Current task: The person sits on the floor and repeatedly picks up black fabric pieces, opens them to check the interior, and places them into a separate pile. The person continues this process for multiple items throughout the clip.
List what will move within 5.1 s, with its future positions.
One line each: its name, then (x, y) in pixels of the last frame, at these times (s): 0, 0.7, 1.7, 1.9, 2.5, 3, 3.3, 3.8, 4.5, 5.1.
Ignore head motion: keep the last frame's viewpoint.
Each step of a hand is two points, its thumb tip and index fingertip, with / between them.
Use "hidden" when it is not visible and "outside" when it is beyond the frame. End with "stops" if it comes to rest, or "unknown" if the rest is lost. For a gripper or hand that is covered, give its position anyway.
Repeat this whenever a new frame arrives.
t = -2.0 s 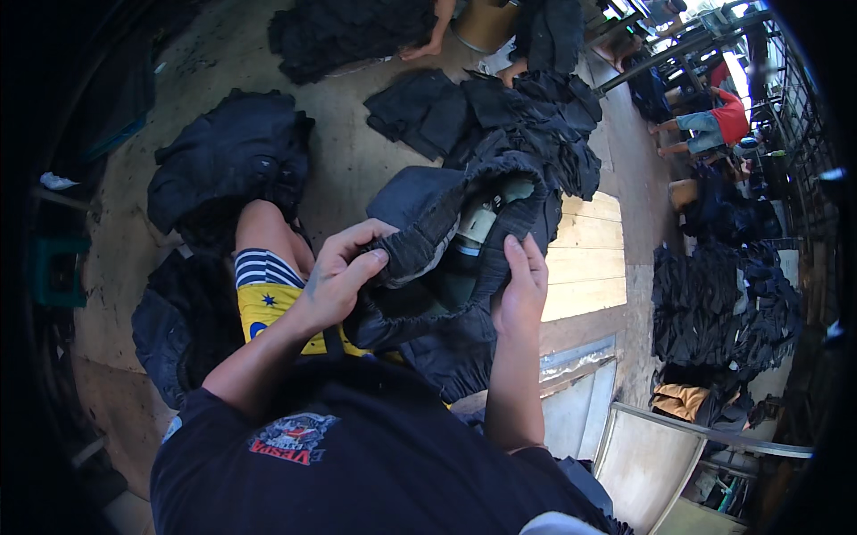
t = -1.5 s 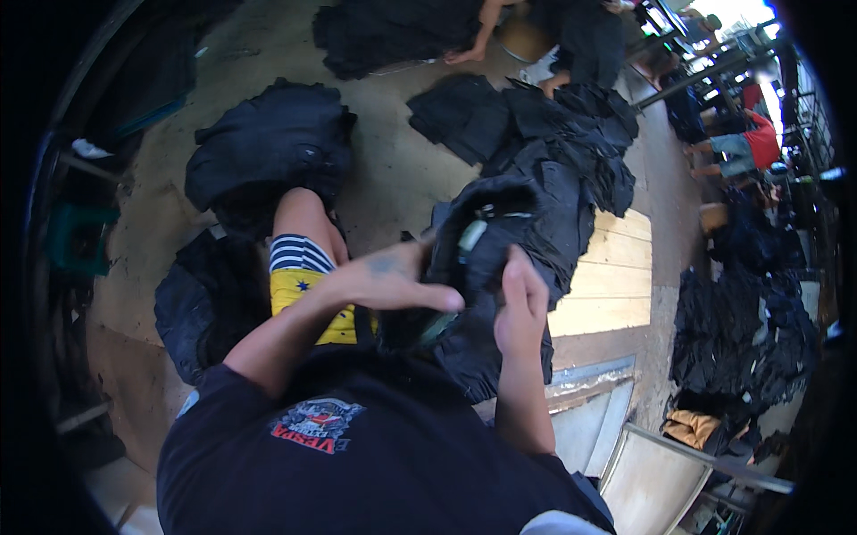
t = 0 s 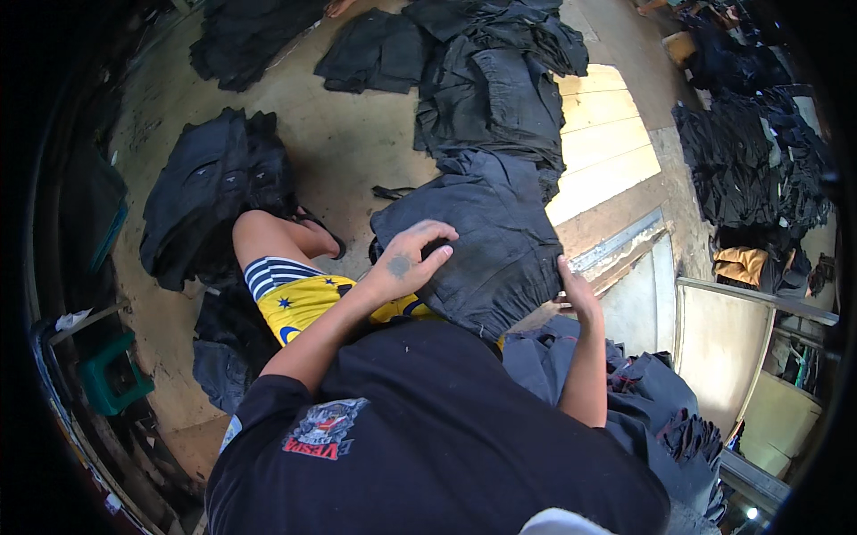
black elastic-waist shorts: (479, 247) (497, 243) (210, 59) (123, 119) (219, 186) stops
black elastic-waist shorts: hidden hidden (443, 242) (443, 242) (466, 239) (484, 238) (495, 202) (475, 186) (455, 201) (284, 122)
left hand: (444, 252)/(449, 237) (463, 258)/(457, 226) (129, 64)/(150, 40) (84, 209)/(90, 183) (177, 230)/(143, 245) (352, 196)/(331, 165) (512, 226)/(503, 198) (476, 173)/(473, 157) (458, 204)/(432, 164) (203, 72)/(213, 69)
right hand: (562, 256)/(564, 276) (563, 232)/(571, 239) (478, 212)/(486, 182) (506, 211)/(516, 185) (559, 254)/(553, 258) (573, 246)/(566, 250) (553, 223)/(555, 171) (514, 193)/(500, 183) (498, 204)/(482, 177) (468, 233)/(492, 193)

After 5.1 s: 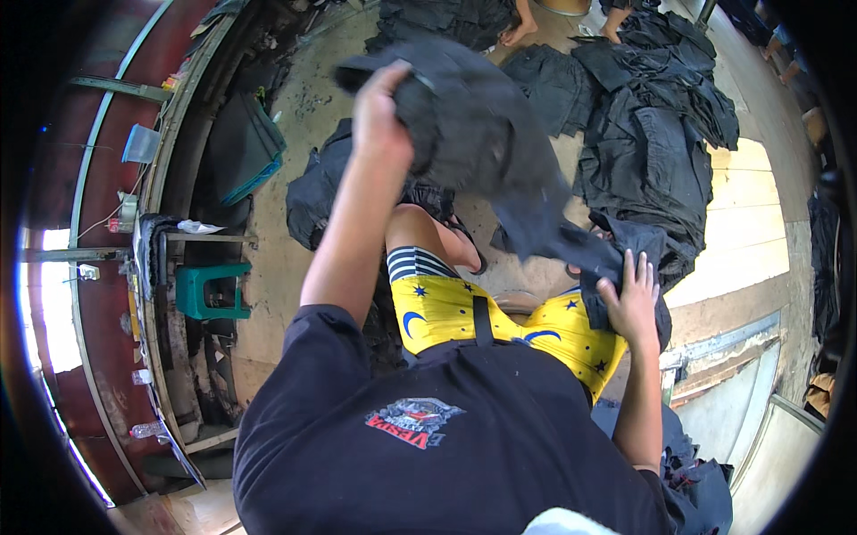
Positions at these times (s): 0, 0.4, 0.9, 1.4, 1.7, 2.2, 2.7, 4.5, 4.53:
black elastic-waist shorts: (475, 134) (314, 99) (382, 173) (382, 173) (382, 173) (382, 173) (382, 173) hidden hidden
black elastic-waist shorts: (623, 274) (623, 274) (609, 283) (648, 255) (563, 206) (544, 243) (553, 222) (369, 172) (369, 172)
left hand: (399, 70)/(408, 70) (280, 156)/(285, 151) (338, 214)/(348, 215) (579, 263)/(580, 225) (534, 214)/(546, 190) (492, 177)/(516, 189) (521, 231)/(515, 178) (365, 181)/(317, 181) (367, 171)/(309, 165)
right hand: (603, 283)/(633, 251) (592, 295)/(623, 250) (680, 340)/(657, 345) (683, 246)/(670, 238) (528, 246)/(550, 202) (576, 240)/(565, 217) (604, 243)/(596, 214) (606, 223)/(592, 218) (602, 222)/(589, 219)

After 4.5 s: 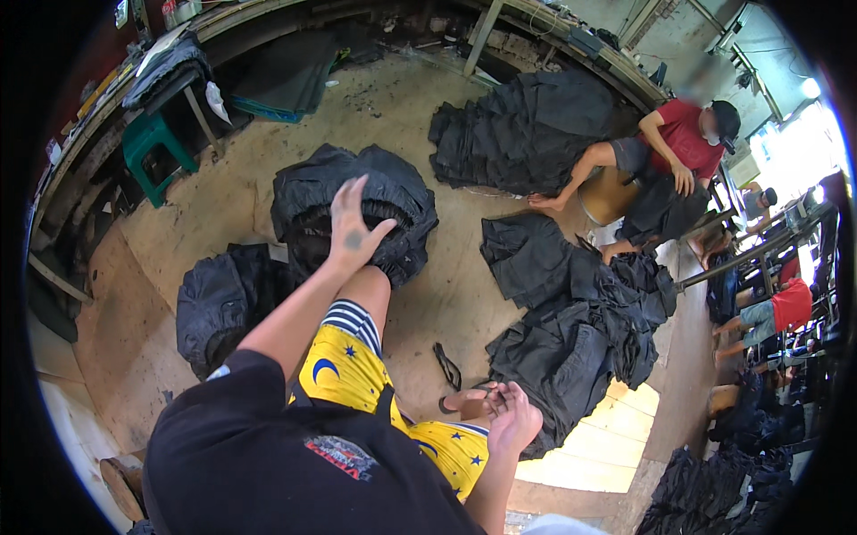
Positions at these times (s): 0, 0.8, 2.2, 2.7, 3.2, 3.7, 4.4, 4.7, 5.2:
black elastic-waist shorts: hidden (581, 375) (581, 375) (583, 374) (588, 377) (566, 421) (569, 428) (512, 441) (530, 428)
left hand: (390, 225)/(361, 177) (352, 246)/(354, 185) (539, 439)/(536, 432) (550, 420)/(547, 417) (559, 411)/(554, 408) (553, 414)/(550, 411) (466, 335)/(468, 346) (437, 377)/(430, 385) (475, 378)/(454, 382)
right hand: (525, 395)/(514, 386) (431, 378)/(432, 375) (532, 420)/(516, 418) (570, 398)/(550, 399) (582, 390)/(569, 385) (549, 412)/(541, 412) (534, 502)/(525, 478) (483, 503)/(468, 499) (500, 436)/(516, 422)

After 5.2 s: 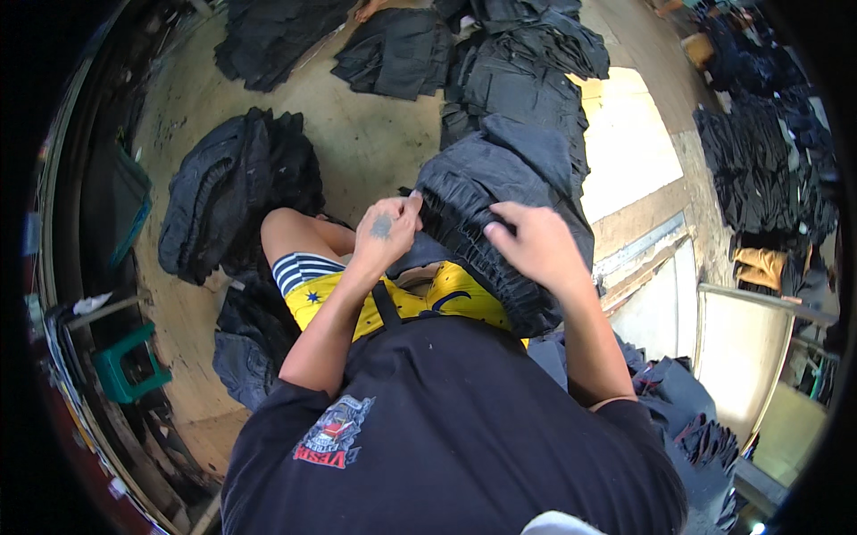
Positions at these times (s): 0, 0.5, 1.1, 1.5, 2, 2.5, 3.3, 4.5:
black elastic-waist shorts: (502, 207) (501, 201) (540, 212) (518, 190) (180, 91) (196, 178) (230, 187) (230, 187)
black elastic-waist shorts: hidden hidden hidden hidden (490, 215) (490, 215) (525, 175) (157, 96)
left hand: (419, 201)/(412, 222) (473, 175)/(448, 195) (500, 197)/(485, 183) (511, 217)/(502, 168) (121, 38)/(126, 23) (230, 202)/(216, 173) (528, 216)/(518, 199) (134, 107)/(137, 75)
right hand: (495, 232)/(500, 203) (505, 222)/(512, 186) (604, 180)/(595, 150) (573, 182)/(570, 139) (505, 215)/(497, 182) (500, 238)/(501, 204) (574, 178)/(562, 166) (499, 233)/(490, 212)

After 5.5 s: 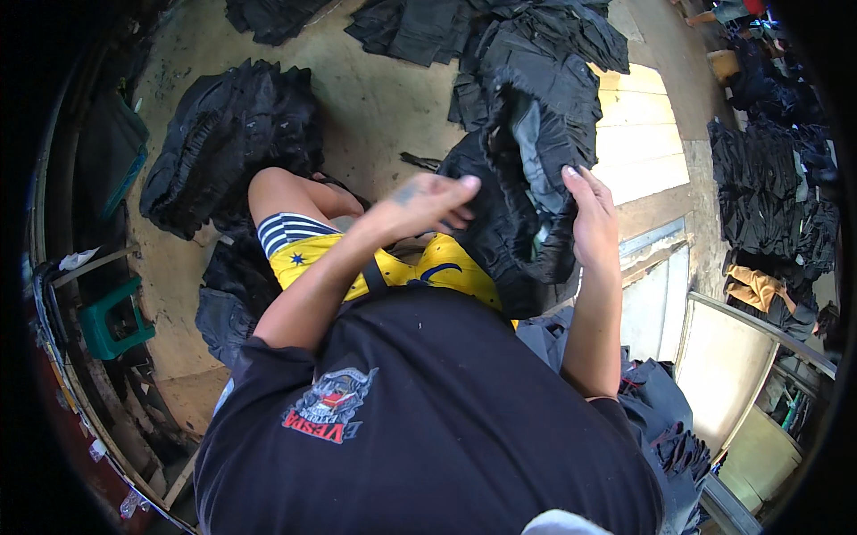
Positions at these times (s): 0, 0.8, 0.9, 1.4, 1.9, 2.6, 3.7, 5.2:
black elastic-waist shorts: (529, 181) (554, 168) (515, 160) (155, 21) (217, 142) (217, 142) (217, 142) hidden
black elastic-waist shorts: hidden hidden hidden (482, 195) (482, 195) (520, 197) (260, 0) (222, 139)
black elastic-waist shorts: hidden hidden hidden hidden hidden hidden (479, 218) (553, 161)
left hand: (475, 180)/(465, 202) (524, 184)/(523, 144) (486, 135)/(498, 130) unknown
right hand: (567, 166)/(546, 163) (591, 191)/(582, 165) (510, 219)/(513, 175) (519, 196)/(508, 171) (506, 210)/(508, 180) (556, 195)/(553, 174) (518, 200)/(504, 166) (616, 190)/(614, 149)

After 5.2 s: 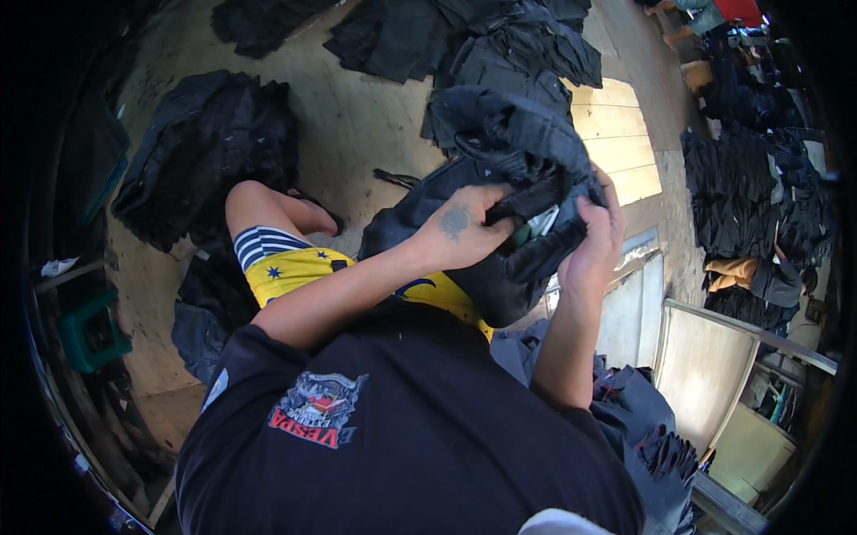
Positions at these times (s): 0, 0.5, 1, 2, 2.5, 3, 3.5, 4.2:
black elastic-waist shorts: (522, 174) (508, 178) (425, 140) (209, 146) stops
black elastic-waist shorts: hidden hidden hidden (455, 216) (473, 225) (505, 206) (513, 144) (282, 74)
black elastic-waist shorts: hidden hidden hidden hidden hidden hidden (454, 237) (481, 234)
left hand: (516, 224)/(525, 192) (504, 221)/(523, 186) (402, 118)/(402, 101) (192, 177)/(160, 158) (225, 163)/(177, 157) (492, 202)/(485, 207) (446, 156)/(444, 100) (228, 7)/(243, 3)
right hand: (583, 200)/(582, 160) (587, 179)/(574, 145) (423, 234)/(418, 166) (463, 236)/(468, 206) (538, 220)/(548, 225) (501, 214)/(504, 220) (557, 203)/(554, 190) (484, 242)/(494, 225)

